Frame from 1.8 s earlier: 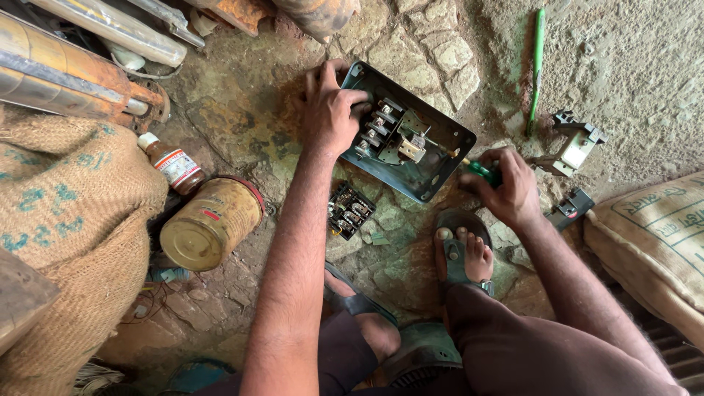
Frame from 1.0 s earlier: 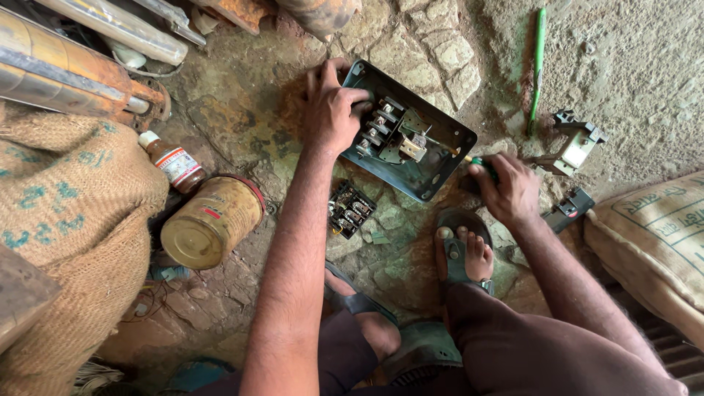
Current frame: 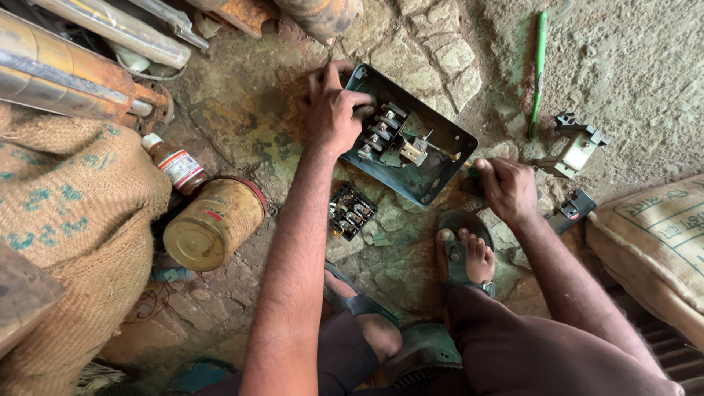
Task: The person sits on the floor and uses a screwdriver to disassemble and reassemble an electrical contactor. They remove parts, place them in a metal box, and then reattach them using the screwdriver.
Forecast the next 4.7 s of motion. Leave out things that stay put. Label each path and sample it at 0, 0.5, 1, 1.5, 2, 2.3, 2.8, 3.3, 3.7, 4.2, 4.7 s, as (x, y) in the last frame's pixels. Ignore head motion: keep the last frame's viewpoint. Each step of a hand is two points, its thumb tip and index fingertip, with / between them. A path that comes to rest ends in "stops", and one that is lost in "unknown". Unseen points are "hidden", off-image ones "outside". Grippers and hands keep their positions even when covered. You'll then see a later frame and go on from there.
green-handled screwdriver: (469, 163) (470, 163) (466, 165) (468, 166) (466, 169) (465, 169) (466, 167) (466, 167) (468, 168) (481, 185) (488, 196)
left hand: (355, 121)/(368, 105) (357, 120)/(366, 106) (359, 121)/(368, 105) (365, 118)/(368, 106) (363, 120)/(368, 108) (366, 117)/(367, 107) (365, 118)/(369, 107) (365, 118)/(368, 108) (366, 119)/(369, 109) (360, 108)/(361, 101) (354, 100)/(349, 98)
right hand: (477, 163)/(483, 171) (471, 169)/(482, 165) (470, 170)/(480, 171) (467, 174)/(479, 171) (461, 181)/(480, 166) (460, 182)/(479, 166) (462, 179)/(479, 168) (466, 174)/(477, 169) (464, 176)/(476, 167) (483, 199)/(499, 187) (492, 214)/(504, 200)

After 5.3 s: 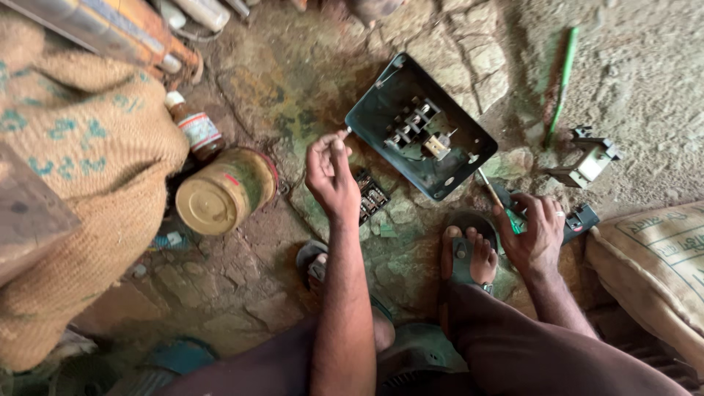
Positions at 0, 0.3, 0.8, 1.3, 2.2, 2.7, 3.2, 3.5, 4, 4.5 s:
open metal box with contactor: (421, 126) (421, 126) (421, 126) (434, 138) (456, 149) (458, 148) (447, 140) (447, 140) (454, 142) (451, 151)
green-handled screwdriver: (498, 201) (495, 198) (503, 217) (507, 223) stops
small metal screw: (347, 131) (312, 148) hidden hidden hidden hidden hidden hidden hidden hidden
left hand: (337, 146)/(338, 140) (304, 150)/(300, 149) (287, 164)/(284, 160) (277, 165)/(277, 163) (376, 122)/(375, 116) (374, 121)/(371, 123) (444, 156)/(443, 149) (428, 145)/(425, 143) (420, 136)/(417, 129) (426, 147)/(426, 144)
right hand: (497, 209)/(514, 196) (499, 206)/(510, 195) (481, 206)/(497, 191) (464, 205)/(451, 203) (475, 225)/(461, 211) (471, 229)/(462, 209) (465, 161)/(468, 142) (463, 152)/(467, 134) (489, 130)/(486, 105) (494, 143)/(494, 119)

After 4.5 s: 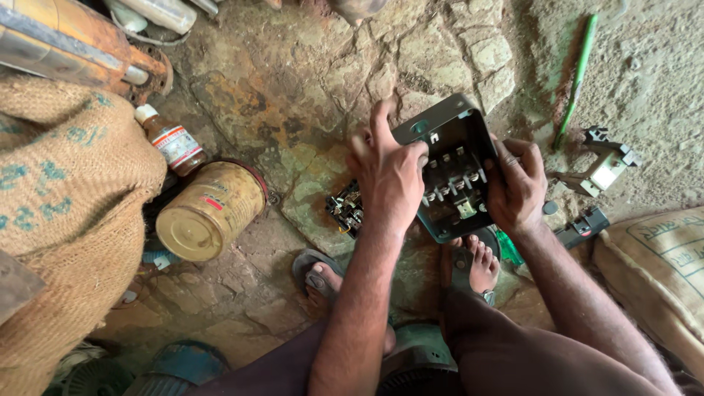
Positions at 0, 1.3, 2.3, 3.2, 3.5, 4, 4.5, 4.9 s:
small metal screw: hidden hidden hidden (388, 150) (406, 163) hidden hidden hidden
left hand: (419, 163)/(418, 161) (423, 179)/(415, 167) (401, 182)/(416, 172) (379, 157)/(398, 139) (399, 163)/(406, 156) (412, 158)/(416, 158) (402, 152)/(404, 161) (403, 151)/(404, 161)

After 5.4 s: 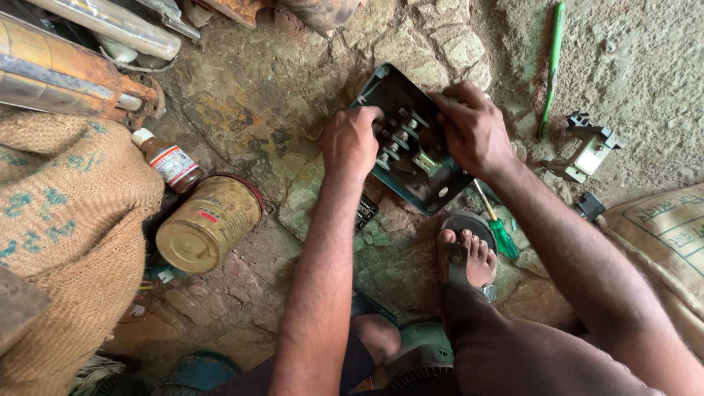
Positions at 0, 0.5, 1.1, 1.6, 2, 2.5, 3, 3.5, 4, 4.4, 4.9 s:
open metal box with contactor: (414, 140) (415, 134) (415, 131) (417, 131) (412, 112) stops
green-handled screwdriver: (492, 215) (492, 215) (495, 211) (460, 195) (472, 155) stops
left hand: (362, 128)/(375, 115) (357, 132)/(370, 112) (356, 125)/(369, 112) (355, 126)/(368, 112) (363, 129)/(359, 99) (362, 126)/(360, 99) (364, 128)/(362, 108) (356, 125)/(363, 114) stops
right hand: (443, 111)/(431, 94) (492, 178)/(506, 172) (505, 236)/(512, 231) (473, 213)/(472, 192) (489, 177)/(481, 154) (491, 160)/(482, 146) (478, 162)/(477, 147) (482, 162)/(476, 146) (484, 165)/(476, 144) (486, 166)/(476, 145) (480, 165)/(474, 144)

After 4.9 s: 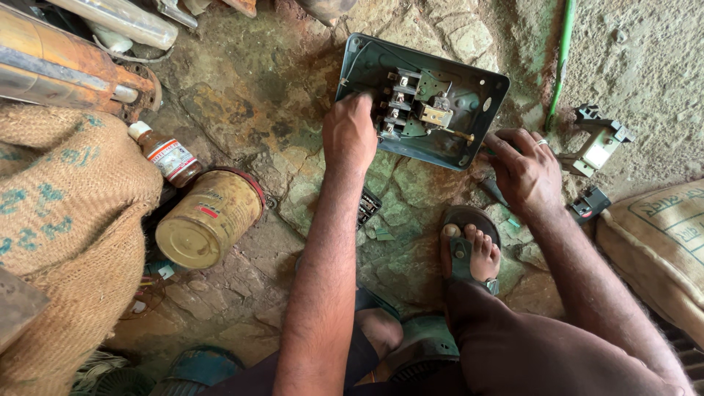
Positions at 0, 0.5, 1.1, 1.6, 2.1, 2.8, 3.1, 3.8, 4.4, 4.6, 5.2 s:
right hand: (489, 159)/(483, 137) (494, 155)/(483, 132) (492, 158)/(483, 135) (488, 159)/(483, 137) (487, 158)/(482, 137) (485, 159)/(492, 144) (480, 163)/(493, 151) (480, 165)/(495, 149) (480, 170)/(495, 157) (480, 163)/(490, 156) (482, 164)/(493, 154)

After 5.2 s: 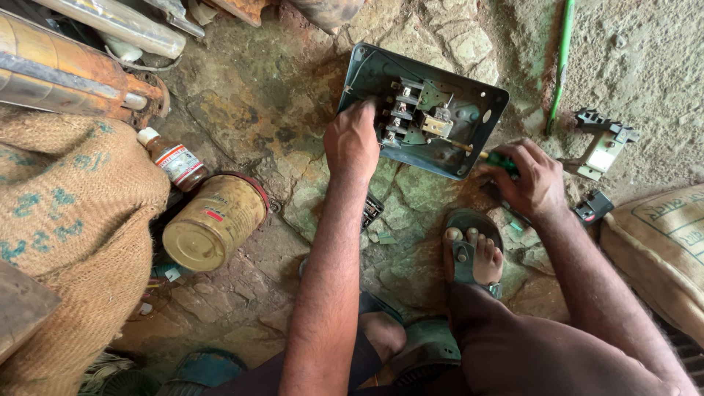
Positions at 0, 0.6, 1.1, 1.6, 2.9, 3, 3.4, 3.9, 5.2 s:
green-handled screwdriver: (483, 154) (481, 156) (474, 168) stops
right hand: (485, 165)/(496, 155) (479, 171)/(496, 156) (472, 181)/(487, 168) (471, 181)/(485, 166) (470, 181)/(478, 164) (470, 181)/(478, 164) (471, 182)/(479, 164) (471, 180)/(480, 162) (477, 178)/(483, 169)

